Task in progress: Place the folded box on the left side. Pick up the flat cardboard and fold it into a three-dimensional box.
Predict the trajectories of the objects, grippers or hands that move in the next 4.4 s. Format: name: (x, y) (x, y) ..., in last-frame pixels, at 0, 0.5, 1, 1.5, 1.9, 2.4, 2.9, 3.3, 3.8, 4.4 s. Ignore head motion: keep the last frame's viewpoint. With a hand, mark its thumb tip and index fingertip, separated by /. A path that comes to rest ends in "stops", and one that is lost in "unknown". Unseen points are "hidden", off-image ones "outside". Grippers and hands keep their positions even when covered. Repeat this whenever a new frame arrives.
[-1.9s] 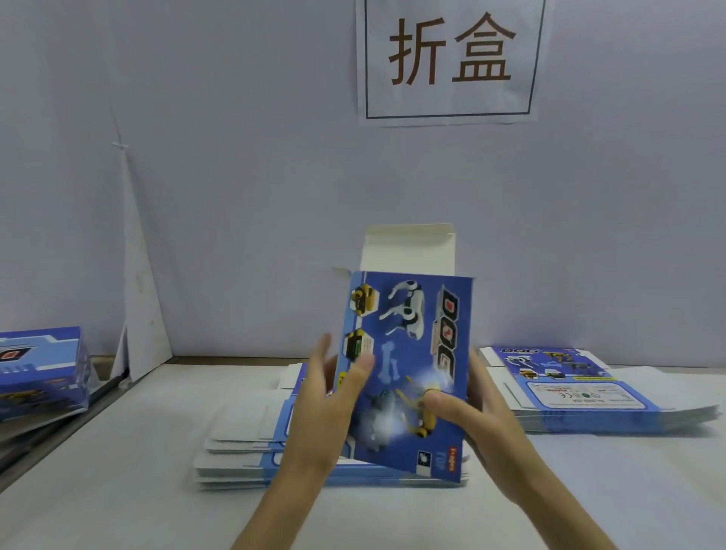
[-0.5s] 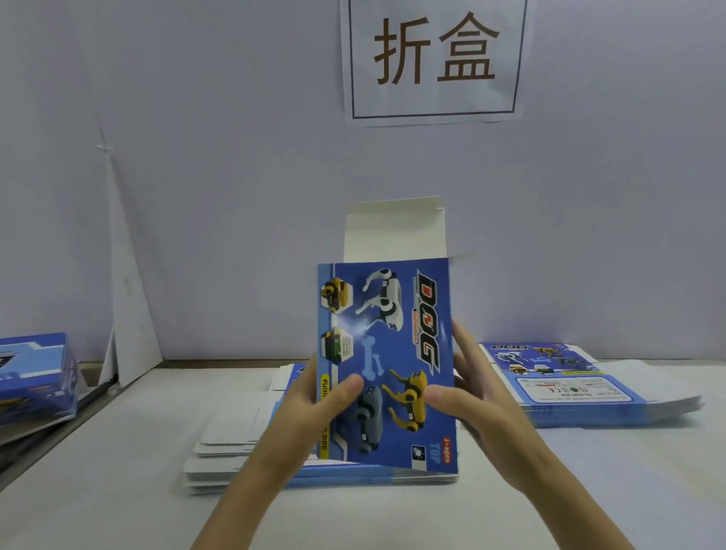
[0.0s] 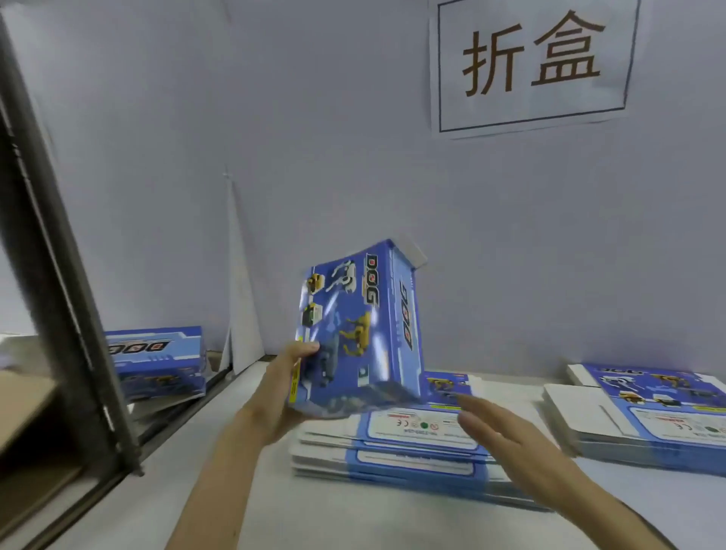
blue toy dog box: (358, 329) outside hidden hidden hidden hidden hidden hidden hidden hidden
blue toy dog box: (417, 420) (417, 420) (424, 418) (429, 426) (483, 334) (516, 350) (517, 367) (511, 366) (477, 346) (488, 357)
left hand: (325, 344)/(332, 369) (399, 421)/(395, 389) (423, 450)/(416, 406) (400, 499)/(407, 462) (394, 309)/(397, 285) (454, 330)/(444, 315) (456, 383)/(425, 350) (434, 362)/(417, 336) (496, 377)/(464, 334) (474, 384)/(435, 317)
right hand: (460, 412)/(443, 393) (444, 478)/(438, 420) (476, 475)/(457, 436) (483, 449)/(484, 397) (564, 327)/(555, 311) (541, 361)/(522, 315) (553, 353)/(525, 353) (540, 358)/(521, 354) (479, 385)/(449, 336) (564, 325)/(529, 298)

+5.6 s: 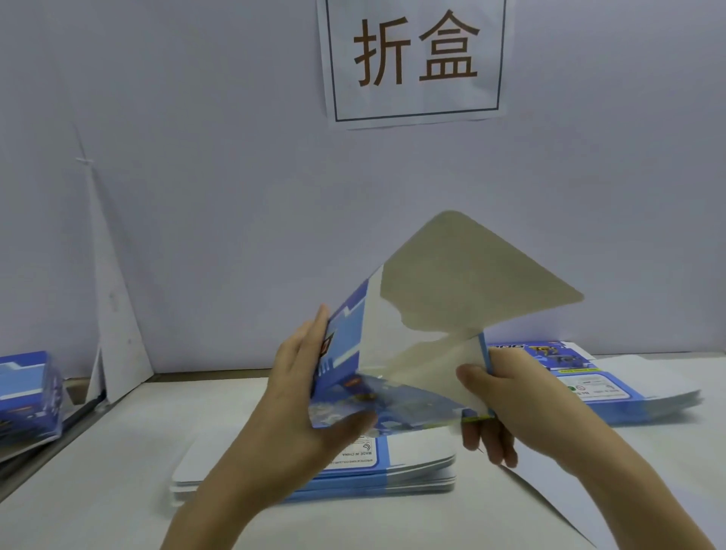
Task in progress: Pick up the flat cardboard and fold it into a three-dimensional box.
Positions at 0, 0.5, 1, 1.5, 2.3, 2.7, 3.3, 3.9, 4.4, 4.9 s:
blue toy dog box: (408, 357) (402, 371) (361, 375) (374, 380) (380, 350) (370, 356) (356, 363) (378, 392) (360, 406) (352, 403)
left hand: (378, 423)/(331, 306) (367, 382)/(369, 342) (312, 361)/(313, 389) (305, 347)/(311, 378) (387, 446)/(305, 282) unknown
right hand: (468, 373)/(459, 404) (453, 374)/(464, 415) (420, 369)/(435, 397) (426, 391)/(425, 374) (440, 335)/(434, 332) unknown

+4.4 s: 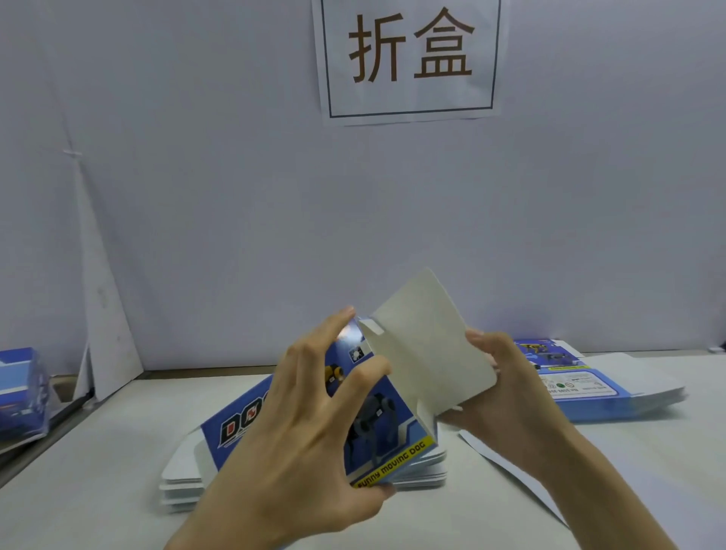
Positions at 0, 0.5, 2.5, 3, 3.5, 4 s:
blue toy dog box: (352, 403) (344, 399) hidden (362, 432) (364, 437) (341, 421)
left hand: (405, 501)/(394, 369) (396, 485)/(389, 366) unknown
right hand: (452, 349)/(427, 347) (446, 325)/(421, 321) unknown

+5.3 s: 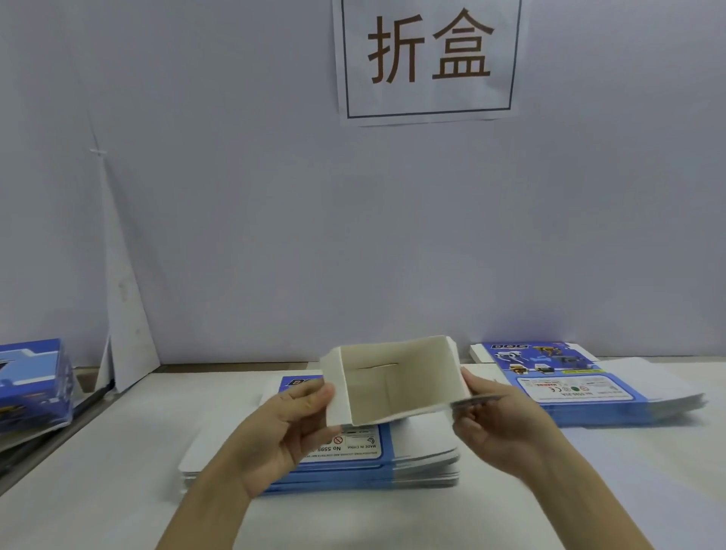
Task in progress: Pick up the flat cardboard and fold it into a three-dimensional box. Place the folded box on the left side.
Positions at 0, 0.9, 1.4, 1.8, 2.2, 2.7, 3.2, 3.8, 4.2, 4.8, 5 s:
blue toy dog box: (397, 383) (385, 382) (382, 374) (373, 383) (369, 385) (327, 351) (374, 353) (370, 355) (375, 346) (228, 314) outside
left hand: (333, 395)/(350, 390) (389, 456)/(345, 305) (388, 462)/(347, 306) (391, 465)/(362, 320) (385, 458)/(357, 319) (374, 396)/(279, 288) (340, 354)/(355, 339) (333, 354)/(353, 354) (347, 367)/(347, 334) (195, 337)/(202, 335) (50, 261)/(56, 285)
right hand: (452, 372)/(450, 376) (507, 324)/(485, 321) (499, 325)/(496, 306) (524, 305)/(499, 301) (485, 327)/(468, 316) (451, 340)/(459, 296) (430, 386)/(422, 304) (403, 384)/(432, 305) (417, 362)/(421, 306) (328, 412)/(334, 378) (326, 448)/(327, 400)

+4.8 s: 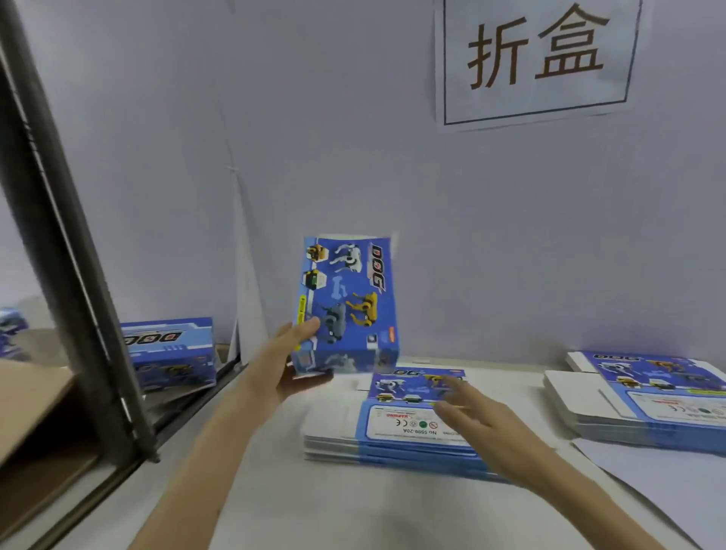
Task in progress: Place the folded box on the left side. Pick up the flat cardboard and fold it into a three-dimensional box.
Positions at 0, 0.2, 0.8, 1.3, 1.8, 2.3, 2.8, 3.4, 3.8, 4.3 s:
blue toy dog box: (347, 304) (154, 249) hidden hidden hidden hidden hidden hidden hidden hidden
blue toy dog box: (411, 408) (411, 408) (424, 417) (427, 430) (429, 434) (434, 435) (441, 367) (506, 317) (516, 317) (509, 335)
left hand: (325, 321)/(324, 321) (220, 257)/(215, 276) (425, 452)/(431, 410) (400, 532)/(426, 480) (401, 516)/(424, 474) (416, 469)/(434, 439) (402, 372)/(399, 362) (417, 313)/(397, 278) (444, 327)/(413, 295) (436, 344)/(414, 314)
right hand: (432, 396)/(432, 368) (424, 430)/(423, 388) (459, 490)/(446, 452) (480, 534)/(467, 486) (482, 521)/(471, 490) (473, 464)/(458, 444) (504, 356)/(494, 327) (522, 322)/(540, 292) (525, 329)/(514, 336) (544, 340)/(521, 333)

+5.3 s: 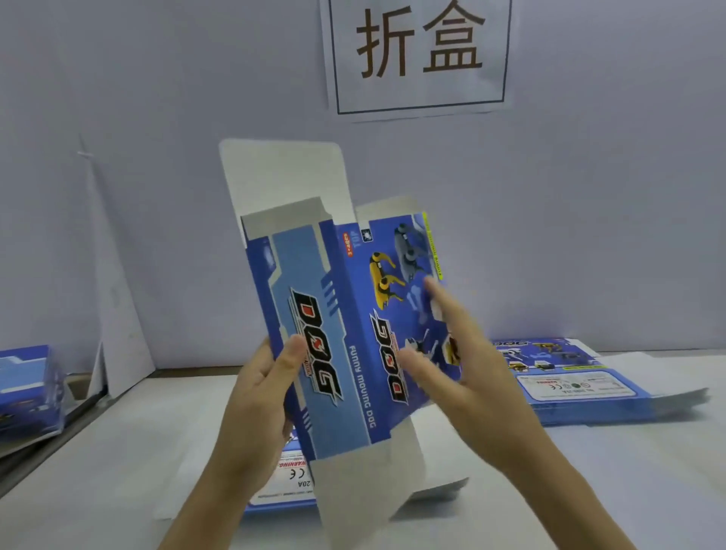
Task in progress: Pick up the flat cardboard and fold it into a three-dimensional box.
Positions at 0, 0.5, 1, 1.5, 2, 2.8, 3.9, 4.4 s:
blue toy dog box: (346, 329) (366, 305) (399, 352) (376, 356) (400, 360) (364, 368) (380, 358) (390, 369)
left hand: (295, 346)/(314, 325) (376, 430)/(320, 322) (371, 426)/(340, 303) (344, 425)/(323, 314) (360, 431)/(342, 289) (288, 357)/(300, 395) (401, 446)/(318, 276) (398, 438)/(332, 283)
right hand: (400, 349)/(415, 277) (509, 276)/(440, 290) (482, 297)/(408, 293) (431, 326)/(401, 358) (470, 345)/(473, 389) (429, 363)/(441, 389) (498, 292)/(478, 299) (449, 343)/(420, 347)

